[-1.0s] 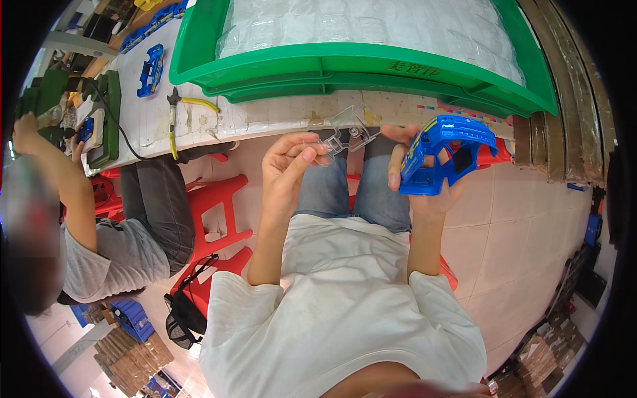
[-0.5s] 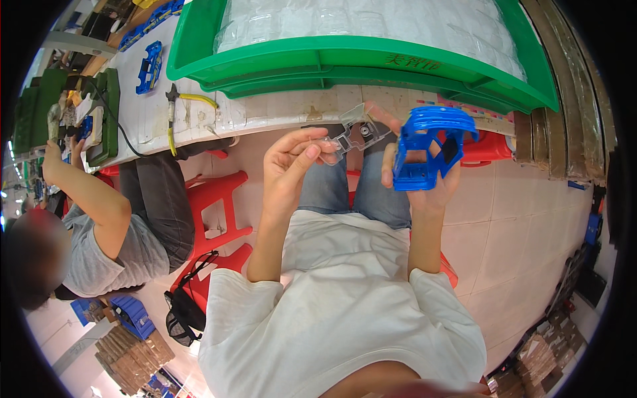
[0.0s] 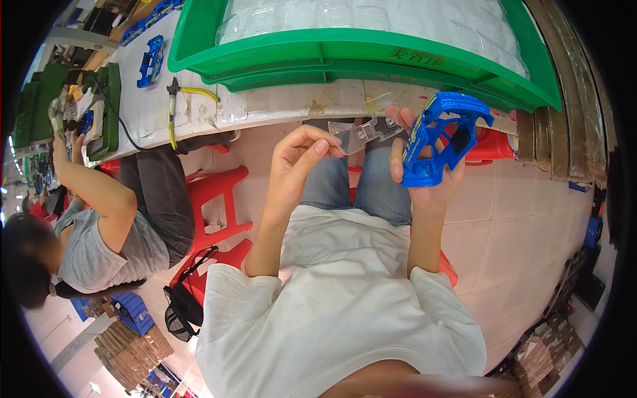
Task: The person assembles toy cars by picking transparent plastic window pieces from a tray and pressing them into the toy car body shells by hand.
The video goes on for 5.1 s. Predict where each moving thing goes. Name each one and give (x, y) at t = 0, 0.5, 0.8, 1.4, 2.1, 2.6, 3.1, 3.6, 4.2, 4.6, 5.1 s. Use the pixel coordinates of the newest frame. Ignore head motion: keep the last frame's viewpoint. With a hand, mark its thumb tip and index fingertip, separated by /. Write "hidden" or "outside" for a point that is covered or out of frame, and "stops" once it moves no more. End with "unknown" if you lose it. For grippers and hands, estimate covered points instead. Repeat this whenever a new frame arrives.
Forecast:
blue toy car body shell: (442, 138) (429, 152) (434, 144) (398, 155) (390, 138) (392, 134) (394, 131) (387, 134) (378, 135) stops
transparent plastic window piece: (366, 129) (360, 136) (362, 133) (340, 160) (305, 112) (393, 161) (392, 155) (387, 149) (381, 143) stops
left hand: (320, 142)/(336, 134) (334, 137)/(357, 130) (320, 144)/(332, 138) (343, 143)/(355, 130) (319, 164)/(318, 167) (382, 198)/(385, 199) (379, 197)/(389, 189) (380, 187)/(390, 184) (380, 177)/(383, 158) (393, 192)/(390, 146) (391, 186)/(386, 143)
right hand: (468, 138)/(409, 101) (449, 152)/(398, 124) (450, 142)/(396, 114) (431, 141)/(377, 139) (423, 132)/(373, 119) (424, 133)/(378, 119) (428, 133)/(380, 119) (419, 136)/(379, 125) (411, 141)/(373, 128) (417, 140)/(379, 125) (409, 142)/(375, 131)

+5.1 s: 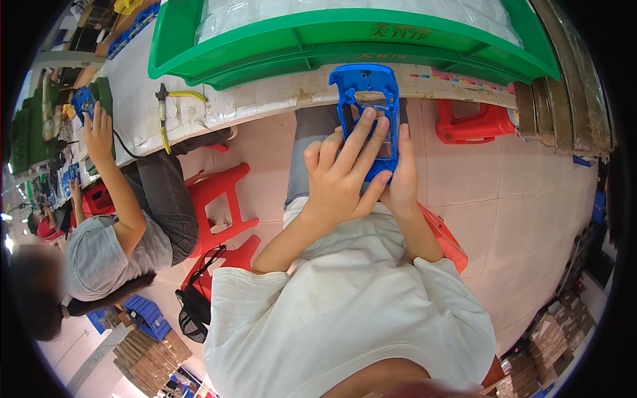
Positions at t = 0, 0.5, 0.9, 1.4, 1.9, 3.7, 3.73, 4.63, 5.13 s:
blue toy car body shell: (369, 121) (360, 121) (369, 120) (362, 116) (350, 120) (348, 108) (348, 108) (363, 119) (371, 122)
transparent plastic window piece: (371, 123) (363, 123) (370, 123) (368, 121) (353, 119) (352, 108) (352, 108) (361, 119) (367, 123)
left hand: (387, 170)/(378, 126) (387, 171)/(370, 121) (394, 174)/(372, 118) (373, 159)/(349, 96) (335, 112)/(330, 111) (350, 118)/(341, 106) (351, 121)/(342, 109) (347, 118)/(344, 114) (357, 115)/(354, 111)
right hand: (403, 123)/(366, 114) (397, 124)/(358, 114) (406, 125)/(367, 111) (401, 116)/(355, 108) (357, 122)/(361, 117) (364, 121)/(363, 114) (365, 120)/(364, 114) (368, 112)/(372, 104) (373, 115)/(375, 106)

